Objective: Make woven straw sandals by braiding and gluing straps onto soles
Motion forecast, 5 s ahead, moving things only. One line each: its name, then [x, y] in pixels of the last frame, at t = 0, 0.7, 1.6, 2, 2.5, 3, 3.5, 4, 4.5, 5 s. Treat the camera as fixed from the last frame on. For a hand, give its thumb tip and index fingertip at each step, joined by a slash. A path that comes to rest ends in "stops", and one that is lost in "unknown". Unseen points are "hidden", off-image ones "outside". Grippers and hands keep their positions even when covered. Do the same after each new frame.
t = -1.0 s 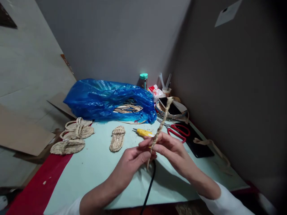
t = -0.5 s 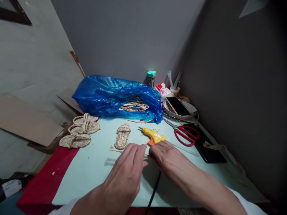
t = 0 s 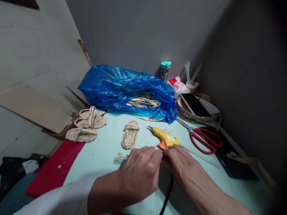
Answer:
braided straw strap: [125, 156] [156, 143] [169, 117] [227, 153] outside outside [168, 153] [168, 157] [169, 136] [161, 128]
red-handled scissors: [199, 136] [199, 136] [212, 133] [242, 196] outside outside [189, 130] [193, 132] stops
left hand: [155, 159]/[160, 165] [150, 146]/[153, 153] [166, 124]/[167, 135] [224, 159]/[222, 174] outside outside [187, 137]/[172, 132] [157, 123]/[152, 121] [151, 140]/[148, 144] [144, 139]/[142, 142]
right hand: [172, 160]/[162, 162] [170, 144]/[162, 141] [212, 141]/[212, 129] [220, 206]/[221, 178] outside outside [191, 137]/[192, 132] [167, 142]/[163, 127] [154, 143]/[153, 145] [146, 135]/[146, 140]

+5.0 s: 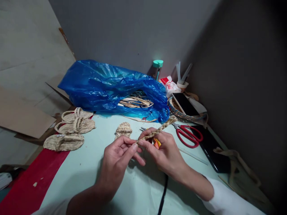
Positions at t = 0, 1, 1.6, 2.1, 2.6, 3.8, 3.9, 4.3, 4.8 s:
braided straw strap: [156, 132] [132, 112] [142, 113] [146, 116] [149, 121] [146, 124] [147, 124] [147, 126] [141, 157]
woven straw sandal: [123, 131] [124, 140] [127, 142] [134, 154] [137, 157] [134, 159] [135, 159] [135, 158] [129, 148]
left hand: [138, 144]/[137, 148] [126, 134]/[122, 120] [133, 139]/[129, 127] [135, 134]/[138, 133] [145, 142]/[145, 139] [140, 144]/[136, 148] [141, 143]/[137, 146] [142, 143]/[140, 145] [132, 135]/[137, 134]
right hand: [140, 140]/[141, 145] [129, 124]/[129, 126] [133, 127]/[133, 128] [138, 134]/[135, 134] [143, 139]/[146, 136] [137, 139]/[139, 138] [137, 139]/[139, 137] [137, 138]/[141, 138] [144, 161]/[125, 156]

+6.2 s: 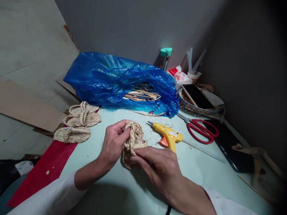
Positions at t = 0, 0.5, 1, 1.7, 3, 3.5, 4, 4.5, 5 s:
braided straw strap: [132, 141] [127, 148] [135, 122] [152, 109] [168, 129] [163, 127] [167, 130] [167, 157] [188, 140]
woven straw sandal: [134, 144] [138, 156] [138, 156] [135, 150] [138, 135] stops
left hand: [135, 128]/[138, 130] [149, 137]/[148, 139] [149, 138]/[148, 140] [146, 135]/[145, 131] [146, 138]/[144, 138] [149, 141]/[148, 150] [154, 141]/[150, 152] [146, 156]/[137, 173] [131, 147]/[132, 150]
right hand: [133, 160]/[133, 163] [155, 135]/[148, 128] [151, 135]/[150, 136] [153, 132]/[155, 133] [150, 137]/[150, 135] [153, 135]/[150, 134] [154, 137]/[151, 143] [147, 158]/[143, 155] [151, 140]/[151, 145]

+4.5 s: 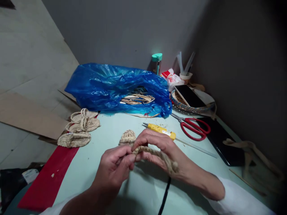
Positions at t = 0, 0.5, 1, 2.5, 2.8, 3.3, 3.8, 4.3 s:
braided straw strap: [156, 153] [171, 137] [171, 121] [165, 155] [158, 156] [139, 160] [137, 156] [136, 158]
woven straw sandal: [127, 140] [127, 140] [131, 147] [137, 150] [137, 152] [126, 146] [131, 145] [131, 141]
left hand: [138, 154]/[130, 170] [124, 147]/[127, 149] [134, 142]/[132, 134] [141, 139]/[139, 139] [144, 142]/[141, 138] [135, 135]/[131, 131] [133, 136]/[129, 127] [132, 135]/[126, 125]
right hand: [136, 154]/[134, 153] [141, 139]/[142, 143] [148, 127]/[149, 131] [145, 138]/[139, 138] [145, 139]/[138, 139] [145, 148]/[128, 135] [141, 147]/[129, 132] [178, 144]/[184, 148]

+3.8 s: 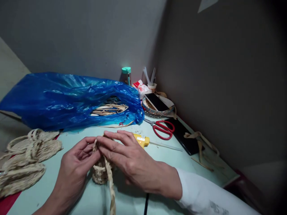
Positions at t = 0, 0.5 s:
right hand: [112, 164]/[98, 149] [151, 148]/[157, 150]

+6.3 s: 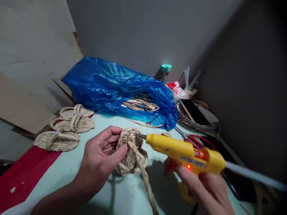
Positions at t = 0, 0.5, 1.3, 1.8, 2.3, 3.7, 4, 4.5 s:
braided straw strap: [144, 173] [124, 143] [153, 201] [161, 209] [166, 205] [197, 212] outside outside
woven straw sandal: [130, 152] [125, 150] [136, 165] [143, 173] [155, 176] [157, 178] [160, 179] [168, 183]
yellow hot glue gun: [186, 157] [181, 147] [179, 157] [177, 151] stops
left hand: [133, 147]/[128, 138] [127, 132]/[123, 129] [132, 159]/[131, 148] [139, 163]/[142, 156] [147, 164]/[150, 159] [152, 165]/[160, 158] [160, 173]/[162, 165] [158, 171]/[169, 169]
right hand: [184, 171]/[172, 167] [186, 136]/[173, 153] [173, 153]/[177, 173] [169, 182]/[174, 178] [168, 173]/[168, 164] [176, 179]/[171, 173] [180, 182]/[173, 176] [182, 182]/[182, 190]

